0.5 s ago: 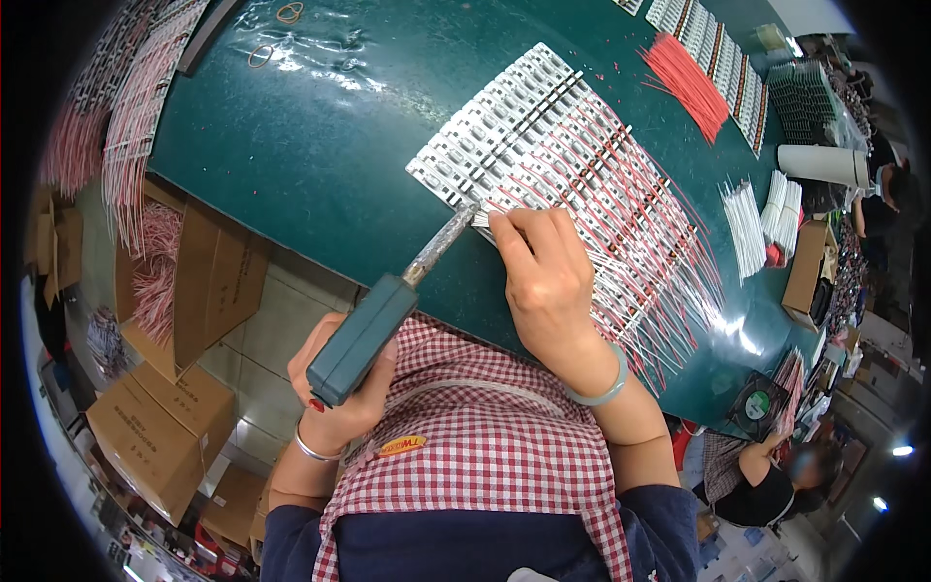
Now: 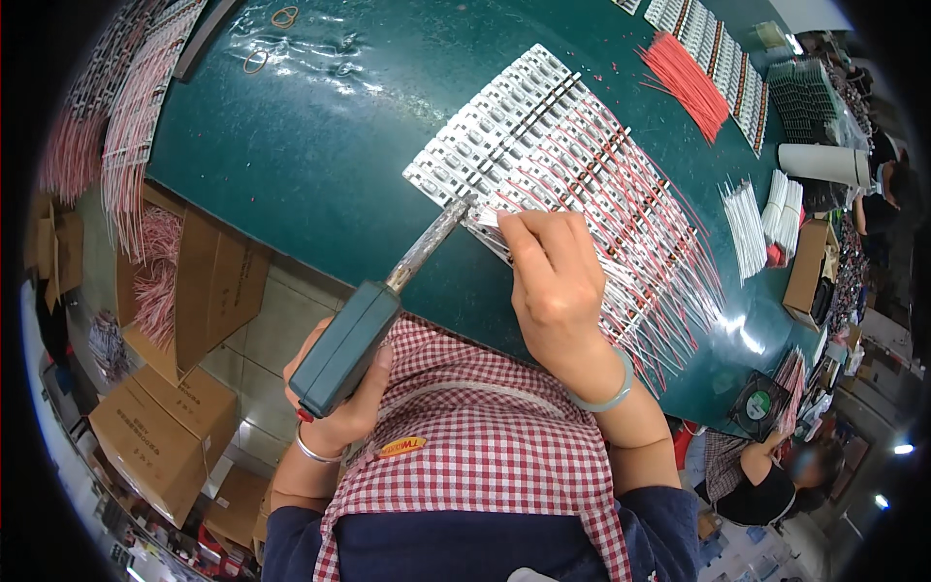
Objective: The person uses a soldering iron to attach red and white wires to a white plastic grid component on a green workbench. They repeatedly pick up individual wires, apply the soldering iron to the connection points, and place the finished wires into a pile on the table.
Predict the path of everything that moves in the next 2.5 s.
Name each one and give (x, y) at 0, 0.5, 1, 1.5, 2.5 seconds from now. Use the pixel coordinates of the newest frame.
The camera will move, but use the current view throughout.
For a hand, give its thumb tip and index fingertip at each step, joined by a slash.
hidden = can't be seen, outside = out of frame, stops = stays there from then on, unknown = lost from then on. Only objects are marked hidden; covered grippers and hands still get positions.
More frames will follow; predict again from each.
green-handled soldering iron: (370, 319) (388, 311) (371, 313) (387, 303) (384, 299)
bunch of white wires: (610, 279) (606, 277) (606, 270) (613, 263) (624, 257)
left hand: (381, 355)/(368, 330) (394, 342)/(385, 325) (386, 348)/(372, 326) (394, 341)/(385, 316) (394, 336)/(382, 309)
right hand: (519, 253)/(513, 214) (516, 245)/(510, 209) (515, 246)/(509, 210) (524, 236)/(519, 200) (533, 227)/(532, 190)

